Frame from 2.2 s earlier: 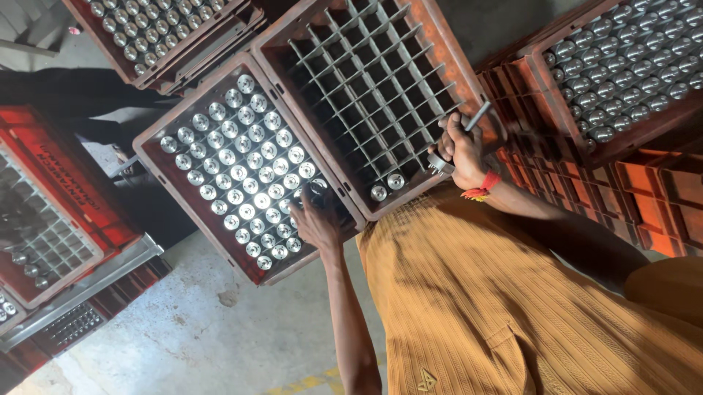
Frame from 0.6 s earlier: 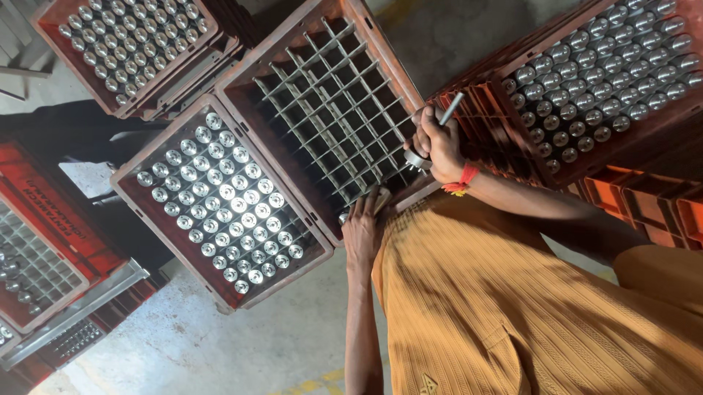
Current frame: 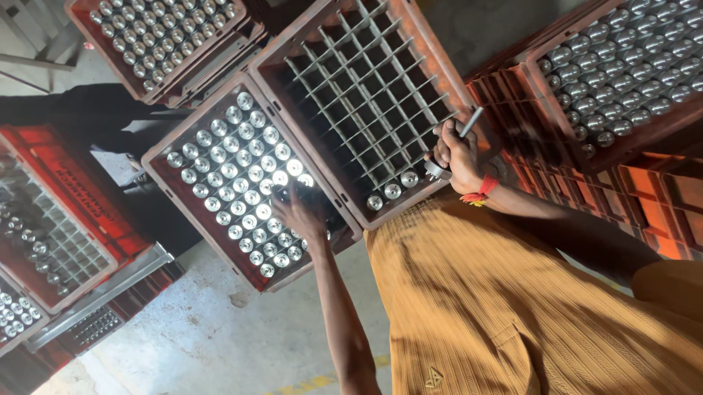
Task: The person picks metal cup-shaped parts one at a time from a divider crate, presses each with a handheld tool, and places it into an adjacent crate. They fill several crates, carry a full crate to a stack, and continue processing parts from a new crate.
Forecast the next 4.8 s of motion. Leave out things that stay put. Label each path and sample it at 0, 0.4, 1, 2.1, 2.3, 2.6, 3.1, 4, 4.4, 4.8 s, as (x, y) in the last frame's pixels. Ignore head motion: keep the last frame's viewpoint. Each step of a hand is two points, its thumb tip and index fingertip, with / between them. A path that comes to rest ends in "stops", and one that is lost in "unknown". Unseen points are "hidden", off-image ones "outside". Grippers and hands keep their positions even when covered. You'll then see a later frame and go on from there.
metal hand tool with rod handle: (454, 143) (454, 152) (439, 142) (471, 138) (465, 146) (458, 157) (439, 144) (499, 104) (487, 140) (481, 155)
shiny metal cup part: (305, 182) (285, 219) (417, 181) (425, 167) stops
shiny metal cup part: (294, 167) (294, 167) (294, 167) (293, 167) (289, 170) (287, 197) (418, 189) (442, 157) stops
shiny metal cup part: (282, 151) (282, 151) (282, 151) (282, 151) (282, 151) (282, 151) (282, 151) (282, 151) (280, 153) (260, 182)
left hand: (316, 193)/(293, 180) (302, 211)/(282, 205) (432, 185)/(418, 171) (303, 169)/(277, 169) (306, 166)/(288, 165) (297, 198)/(289, 188) (446, 193)/(431, 185) (430, 188)/(432, 168) (289, 159)/(267, 155) (273, 179)/(255, 174)
right hand: (448, 121)/(439, 134) (446, 131)/(437, 142) (427, 119)/(420, 135) (470, 114)/(456, 126) (461, 124)/(450, 133) (452, 134)/(441, 145) (429, 120)/(421, 135) (499, 79)/(484, 95) (487, 116)/(474, 128) (476, 132)/(464, 141)

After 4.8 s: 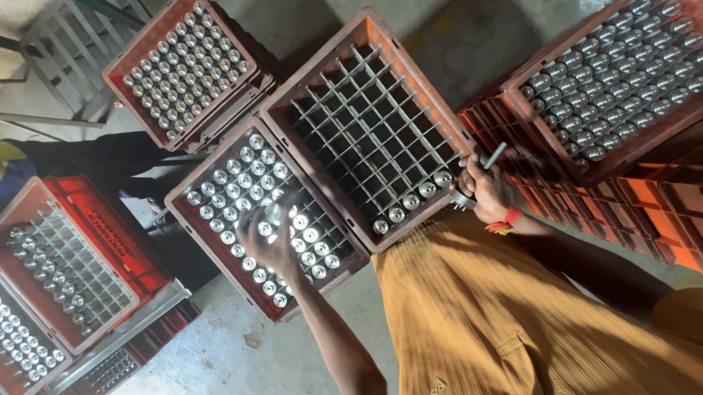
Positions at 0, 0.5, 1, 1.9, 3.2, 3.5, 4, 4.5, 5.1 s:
metal hand tool with rod handle: (480, 177) (428, 165) (451, 162) (495, 153) (425, 189) (444, 145) (469, 161) (471, 186) (461, 181)
shiny metal cup part: (274, 213) (405, 212) (441, 196) (458, 168) stops
shiny metal cup part: (280, 170) (280, 170) (280, 170) (280, 170) (416, 220) (394, 217) (365, 215) stops
shiny metal cup part: (268, 156) (268, 156) (268, 156) (268, 156) (268, 156) (268, 156) (268, 156) (264, 157) (274, 206)
left hand: (285, 211)/(269, 208) (417, 214)/(403, 209) (456, 204)/(448, 199) (289, 190)/(280, 189) (438, 222)/(426, 214) (409, 219)/(384, 210) (332, 228)/(324, 212) (268, 147)/(237, 133) (297, 197)/(288, 194)
right hand: (473, 155)/(463, 165) (418, 144)/(411, 159) (436, 150)/(434, 164) (496, 132)/(483, 143) (409, 175)/(408, 189) (438, 129)/(430, 142) (467, 141)/(456, 152) (471, 165)/(459, 173) (454, 160)/(444, 171)

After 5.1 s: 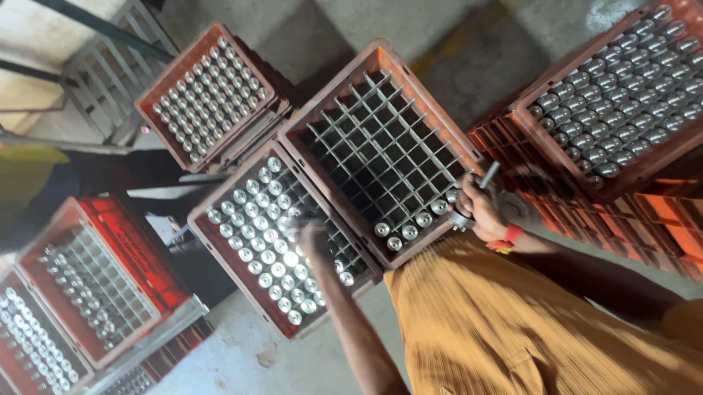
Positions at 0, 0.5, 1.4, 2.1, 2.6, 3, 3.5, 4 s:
metal hand tool with rod handle: (476, 196) (445, 179) (480, 152) (499, 194) (473, 198) (441, 198) (468, 155) (484, 181)
shiny metal cup part: (294, 222) (434, 224) (398, 223) stops
shiny metal cup part: (275, 165) (275, 165) (275, 165) (275, 162) (332, 234) (426, 241) (422, 224) (412, 209)
left hand: (315, 213)/(306, 211) (462, 225)/(446, 216) (405, 235)/(395, 220) (273, 158)/(254, 150) (346, 225)/(350, 226) (447, 240)/(433, 232) (442, 229)/(415, 215) (378, 267)/(373, 254)
right hand: (468, 176)/(459, 187) (428, 160)/(425, 176) (473, 130)/(465, 146) (498, 170)/(486, 182) (467, 177)/(459, 188) (425, 181)/(423, 195) (457, 138)/(452, 151) (476, 160)/(466, 171)

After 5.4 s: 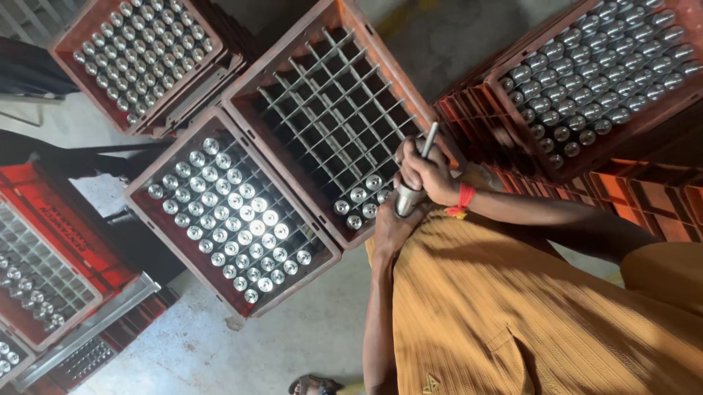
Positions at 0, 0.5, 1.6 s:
metal hand tool with rod handle: (418, 159) (456, 141) (400, 175)
shiny metal cup part: (406, 201) (392, 172) hidden
shiny metal cup part: (303, 258) (303, 258) (356, 218)
left hand: (428, 206)/(416, 192) (382, 212)/(383, 189) (370, 218)/(361, 210)
right hand: (410, 145)/(407, 158) (454, 120)/(443, 134) (391, 154)/(384, 169)

